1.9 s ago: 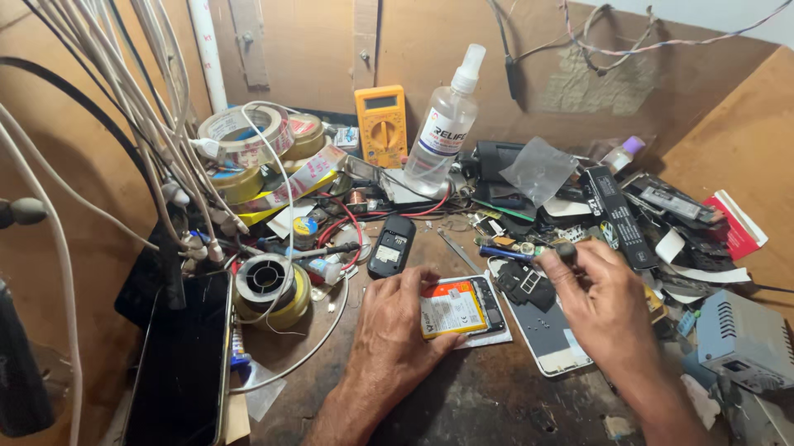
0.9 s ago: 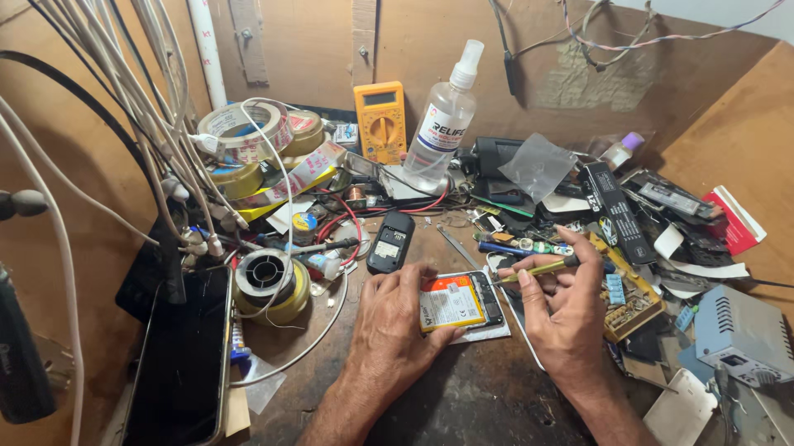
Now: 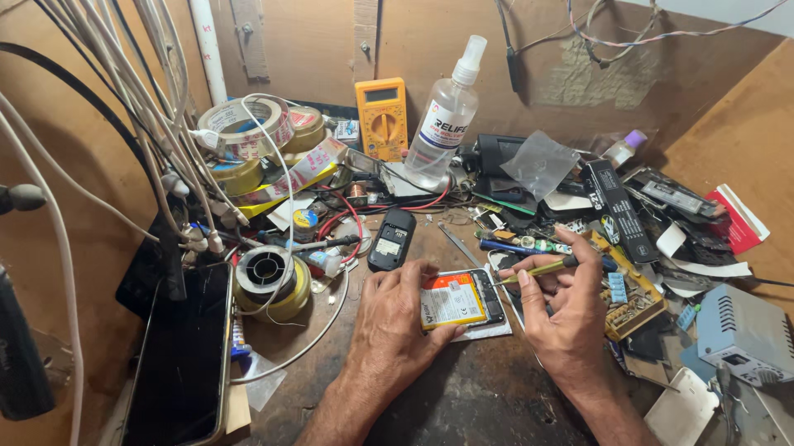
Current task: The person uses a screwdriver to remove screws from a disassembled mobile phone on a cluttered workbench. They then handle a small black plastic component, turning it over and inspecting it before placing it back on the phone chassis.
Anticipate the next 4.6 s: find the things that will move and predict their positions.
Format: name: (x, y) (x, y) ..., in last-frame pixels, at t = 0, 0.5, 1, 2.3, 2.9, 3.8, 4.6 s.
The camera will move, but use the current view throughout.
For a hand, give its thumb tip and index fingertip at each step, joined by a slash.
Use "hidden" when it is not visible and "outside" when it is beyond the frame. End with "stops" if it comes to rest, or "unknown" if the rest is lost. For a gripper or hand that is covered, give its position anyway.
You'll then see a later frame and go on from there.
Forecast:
yellow precision screwdriver: (542, 269) (534, 267) (527, 256) (522, 251) (520, 253) stops
right hand: (522, 277)/(558, 229) (516, 275)/(545, 226) (510, 265)/(527, 232) (506, 260)/(515, 234) (505, 259)/(512, 239) (497, 259)/(520, 245) (494, 255)/(516, 242)

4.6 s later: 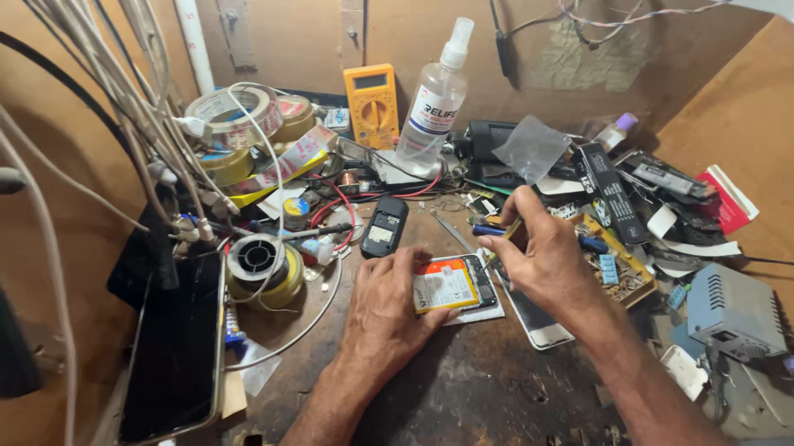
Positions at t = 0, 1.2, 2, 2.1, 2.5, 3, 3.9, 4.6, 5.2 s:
yellow precision screwdriver: (507, 235) (589, 282) (491, 309) (495, 311) (499, 291) hidden hidden (578, 252) (560, 249)
opened phone chassis with orange battery: (438, 286) (437, 284) (435, 272) (437, 273) (430, 315) (410, 293) (415, 290) stops
left hand: (450, 316)/(423, 258) (447, 318)/(431, 244) (457, 295)/(408, 232) (459, 297)/(403, 234) (425, 283)/(414, 274) (393, 287)/(389, 281) (370, 306)/(350, 275) (423, 320)/(398, 245) (418, 328)/(389, 248)
right hand: (487, 241)/(509, 228) (592, 258)/(603, 239) (467, 263)/(477, 278) (469, 264)/(476, 278) (457, 267)/(453, 280) (423, 346)/(437, 255) (450, 317)/(425, 250) (568, 256)/(571, 252) (518, 279)/(549, 255)

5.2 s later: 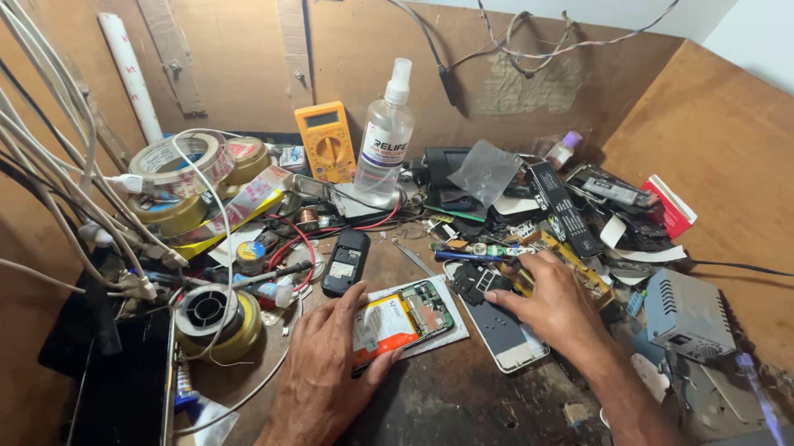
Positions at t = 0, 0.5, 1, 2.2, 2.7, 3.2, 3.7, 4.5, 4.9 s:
yellow precision screwdriver: (526, 264) (511, 265) (512, 265) (561, 303) (541, 298) (506, 298) (514, 307) (507, 305) (507, 305)
black plastic phone board cover: (478, 282) (478, 282) (478, 282) (466, 287) (447, 294) (450, 319) (437, 302) (451, 301) (449, 304)
white SIM card tray: (485, 280) (485, 279) (488, 277) (505, 313) stops
left hand: (393, 358)/(357, 280) (394, 357)/(359, 280) (425, 345)/(400, 282) (457, 271)/(443, 257) (431, 261)/(432, 252) (421, 277)/(426, 279) (424, 289)/(421, 292) (438, 294)/(441, 291) (450, 305)/(445, 286)
right hand: (489, 297)/(517, 270) (479, 291)/(506, 260) (481, 290)/(508, 269) (519, 306)/(543, 306) (500, 288)/(506, 289) (470, 297)/(471, 298) (485, 292)/(480, 299) (478, 281)/(475, 298) (470, 288)/(470, 298)

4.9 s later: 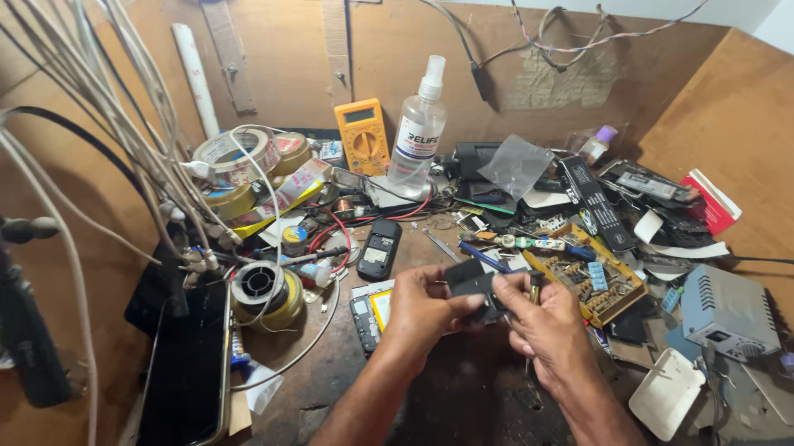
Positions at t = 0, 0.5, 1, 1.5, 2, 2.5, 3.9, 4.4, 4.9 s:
yellow precision screwdriver: (535, 295) (538, 296) (548, 269) (629, 277) (632, 284) hidden (642, 326) stops
black plastic phone board cover: (476, 294) (485, 299) (491, 300) (442, 277) (450, 297) (449, 289) (433, 281) (426, 280) (406, 264)
small brush with green and white handle: (521, 243) (521, 243) (521, 243) (521, 243) (521, 243) (511, 243) (450, 271) (441, 268) (460, 257)
left hand: (478, 297)/(473, 278) (481, 280)/(475, 285) (467, 286)/(483, 287) (444, 273)/(444, 277) (446, 278)/(453, 279) (452, 302)/(448, 256) (429, 276)/(438, 257) (418, 273)/(427, 249) (397, 261)/(404, 238)
right hand: (498, 281)/(499, 291) (509, 277)/(505, 288) (517, 257)/(523, 262) (629, 288)/(636, 280) (620, 282)/(630, 284) (516, 256)/(522, 239) (453, 295)/(442, 257) (455, 283)/(447, 249) (460, 279)/(458, 251)

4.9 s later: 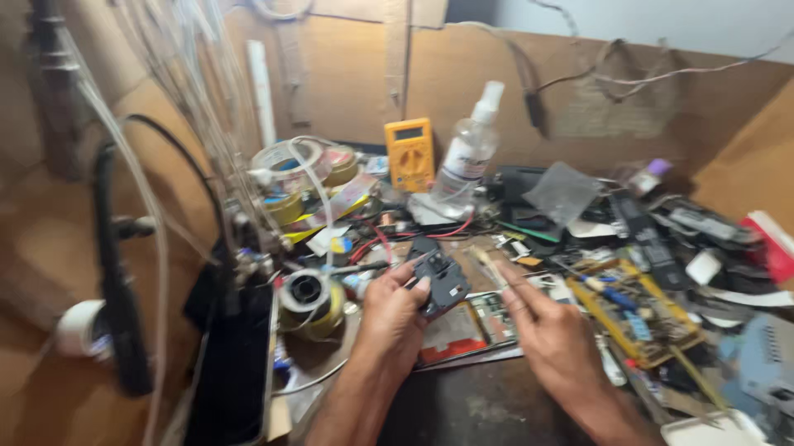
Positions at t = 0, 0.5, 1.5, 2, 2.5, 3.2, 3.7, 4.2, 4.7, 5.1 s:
black plastic phone board cover: (438, 282) (443, 278) (451, 289) (457, 301) (457, 306) (446, 293) (455, 301) (459, 300) (474, 297) (485, 307)
small brush with green and white handle: (502, 282) (491, 290) (507, 276) (484, 294) (479, 304) (515, 304) (482, 298) (492, 299) (505, 286) (506, 257)
left hand: (430, 279)/(438, 257) (439, 266)/(444, 247) (445, 284)/(449, 263) (458, 293)/(460, 276) (460, 299)/(467, 281) (441, 293)/(449, 270) (455, 294)/(459, 274) (453, 289)/(460, 280) (465, 284)/(452, 255) (470, 332)/(478, 261)
right hand: (494, 304)/(493, 275) (484, 314)/(480, 276) (505, 297)/(504, 267) (489, 309)/(485, 277) (481, 322)/(472, 280) (523, 326)/(518, 289) (487, 304)/(485, 269) (508, 310)/(504, 277) (494, 298)/(493, 300) (491, 271)/(483, 275)

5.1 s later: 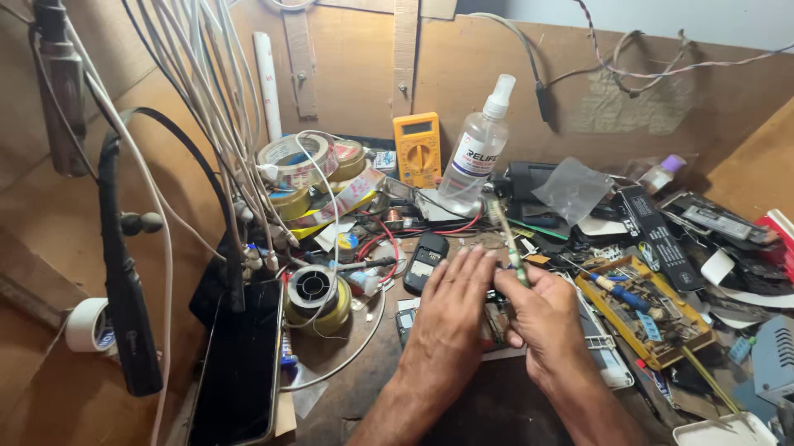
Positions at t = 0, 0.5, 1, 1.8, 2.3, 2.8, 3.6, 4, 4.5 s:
black plastic phone board cover: (493, 304) (454, 283) (457, 288) (456, 280) (444, 270) (455, 285) (506, 300) (486, 300) (485, 304)
small brush with green and white handle: (514, 254) (490, 286) (487, 284) (503, 290) (491, 313) (483, 300) (534, 299) (535, 298) (495, 320)
left hand: (476, 329)/(486, 258) (453, 278)/(460, 265) (463, 281)/(468, 276) (439, 265)/(462, 266) (425, 269)/(435, 252) (441, 271)/(457, 270) (476, 322)/(498, 268) (475, 303)/(480, 285) (472, 305)/(482, 290)
right hand: (498, 268)/(490, 271) (489, 308)/(488, 274) (481, 305)/(478, 268) (499, 306)/(500, 276) (493, 329)/(494, 288) (501, 308)/(505, 280) (511, 295)/(506, 298) (512, 303)/(512, 303) (501, 330)/(493, 288)

